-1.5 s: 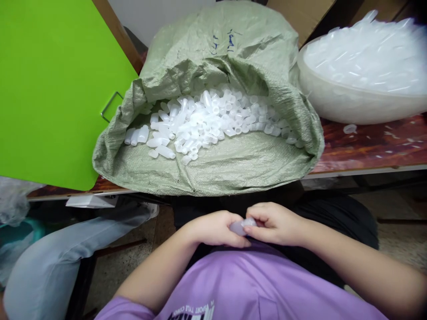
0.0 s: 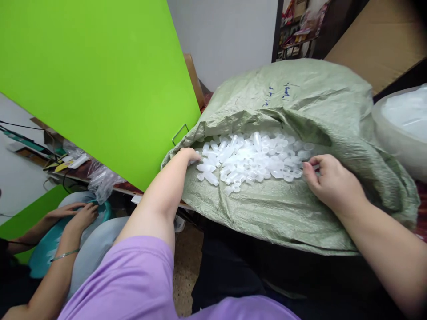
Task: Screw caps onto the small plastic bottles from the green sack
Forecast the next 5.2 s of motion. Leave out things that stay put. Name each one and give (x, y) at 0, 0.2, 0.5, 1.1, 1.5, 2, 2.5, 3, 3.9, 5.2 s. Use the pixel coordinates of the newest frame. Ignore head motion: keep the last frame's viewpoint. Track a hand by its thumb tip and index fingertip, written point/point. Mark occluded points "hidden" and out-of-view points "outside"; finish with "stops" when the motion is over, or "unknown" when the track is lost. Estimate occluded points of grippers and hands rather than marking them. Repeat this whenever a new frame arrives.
handful of small plastic bottles: hidden hidden (198, 166) (266, 229) (280, 252) (290, 264) (289, 267) (281, 258) (273, 263) (276, 254)
translucent plastic cap: (315, 167) (317, 164) (301, 170) (292, 246) (291, 264) (302, 274) (300, 274) (290, 261) hidden hidden
translucent plastic cap: hidden hidden hidden hidden hidden hidden hidden hidden (325, 201) (291, 257)
right hand: (303, 167)/(307, 166) (304, 166)/(310, 165) (297, 177)/(293, 167) (296, 257)/(283, 235) (314, 300)/(289, 278) (305, 283)/(298, 273) (297, 284)/(295, 277) (285, 264)/(293, 280) (320, 209)/(314, 193) (291, 260)/(289, 256)

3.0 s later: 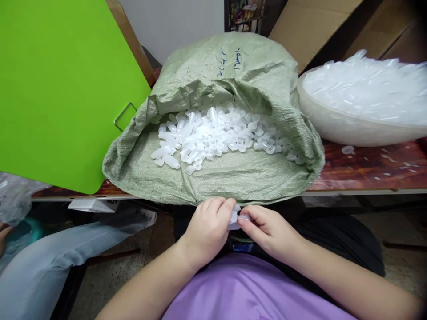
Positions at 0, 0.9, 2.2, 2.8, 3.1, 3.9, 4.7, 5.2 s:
handful of small plastic bottles: (234, 217) (233, 225) (235, 217) (235, 217) (233, 217) (239, 237) (238, 227) (238, 226)
translucent plastic cap: hidden (266, 163) (248, 215) (246, 215) (245, 215) hidden hidden hidden
translucent plastic cap: hidden hidden hidden hidden hidden (257, 150) (259, 234) (256, 231)
left hand: (231, 217)/(235, 204) (244, 211)/(244, 212) (238, 207)/(233, 204) (238, 206)/(233, 205) (238, 207)/(234, 206) (242, 230)/(236, 221) (244, 218)/(237, 222) (243, 219)/(237, 220)
right hand: (240, 222)/(247, 231) (262, 170)/(259, 158) (247, 218)/(247, 215) (245, 222)/(249, 222) (244, 218)/(247, 223) (255, 159)/(251, 147) (260, 230)/(260, 242) (257, 230)/(252, 235)

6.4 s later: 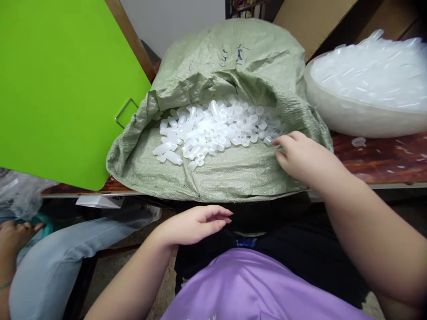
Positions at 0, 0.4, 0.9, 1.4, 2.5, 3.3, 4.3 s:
handful of small plastic bottles: (168, 153) (168, 153) (168, 153) (170, 144) (163, 133) (217, 225) (222, 231)
translucent plastic cap: hidden (263, 138) (265, 150) (255, 175) (261, 165) (235, 229) (248, 234)
left hand: (225, 224)/(233, 215) (150, 152)/(156, 149) (165, 169)/(171, 130) (172, 156)/(175, 135) (167, 145)/(168, 129) (228, 241)/(232, 233) (236, 230)/(240, 238)
right hand: (277, 153)/(274, 148) (259, 142)/(268, 137) (258, 154)/(258, 145) (253, 180)/(251, 172) (258, 173)/(257, 160) (258, 237)/(239, 234) (248, 227)/(256, 242)

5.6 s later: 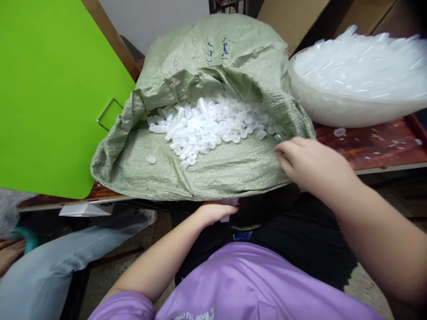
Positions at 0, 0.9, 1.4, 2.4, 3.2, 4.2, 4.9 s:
handful of small plastic bottles: hidden (229, 220) (229, 219) (230, 218) (231, 219) (239, 223) (239, 233)
translucent plastic cap: hidden hidden hidden hidden hidden (252, 203) (248, 222)
right hand: (277, 161)/(276, 160) (252, 227)/(239, 220) (242, 217)/(242, 211) (242, 207)/(244, 221) (238, 213)/(245, 224) (253, 203)/(246, 195) (244, 214)/(249, 229)

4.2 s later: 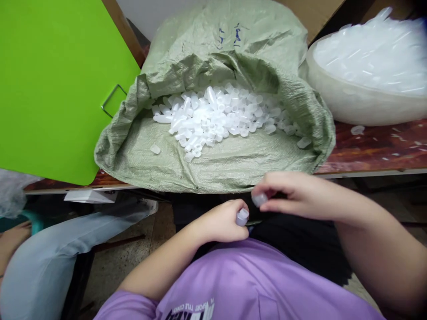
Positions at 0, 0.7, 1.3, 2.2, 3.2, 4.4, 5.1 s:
handful of small plastic bottles: (242, 217) (242, 227) (246, 225) (243, 207) (243, 207) (239, 196) (237, 197)
translucent plastic cap: (259, 198) (253, 217) (252, 219) hidden hidden hidden hidden
translucent plastic cap: hidden hidden hidden hidden (262, 209) (250, 196) hidden
left hand: (245, 231)/(249, 220) (248, 243)/(251, 232) (246, 240)/(253, 225) (249, 222)/(246, 214) (238, 195)/(244, 206) (239, 184)/(239, 187) (238, 188)/(236, 192)
right hand: (260, 198)/(252, 190) (249, 209)/(252, 224) (252, 219)/(250, 223) (251, 212)/(249, 204) (265, 213)/(256, 205) (250, 193)/(246, 199) (241, 191)/(240, 201)

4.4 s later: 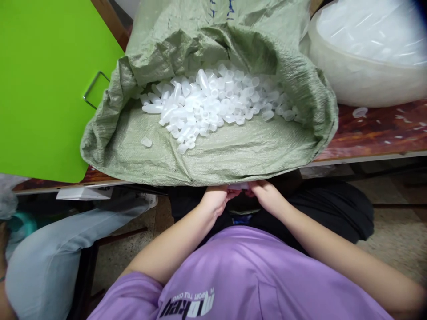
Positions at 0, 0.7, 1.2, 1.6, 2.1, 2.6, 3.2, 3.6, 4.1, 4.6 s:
translucent plastic cap: hidden hidden hidden (236, 118) (248, 139) stops
handful of small plastic bottles: hidden hidden hidden (139, 96) (163, 109) (157, 109) (145, 122) (152, 114) (160, 116) (159, 115)
left hand: (235, 174)/(235, 177) (234, 178)/(232, 183) (240, 188)/(241, 184) (177, 130)/(182, 129) (174, 112)/(162, 91) (165, 118)/(161, 111) (144, 137)/(142, 123) (147, 124)/(150, 111) (157, 127)/(158, 109) (162, 126)/(157, 106)
right hand: (246, 183)/(243, 189) (238, 181)/(236, 191) (255, 194)/(255, 199) (234, 123)/(238, 117) (243, 142)/(242, 137) stops

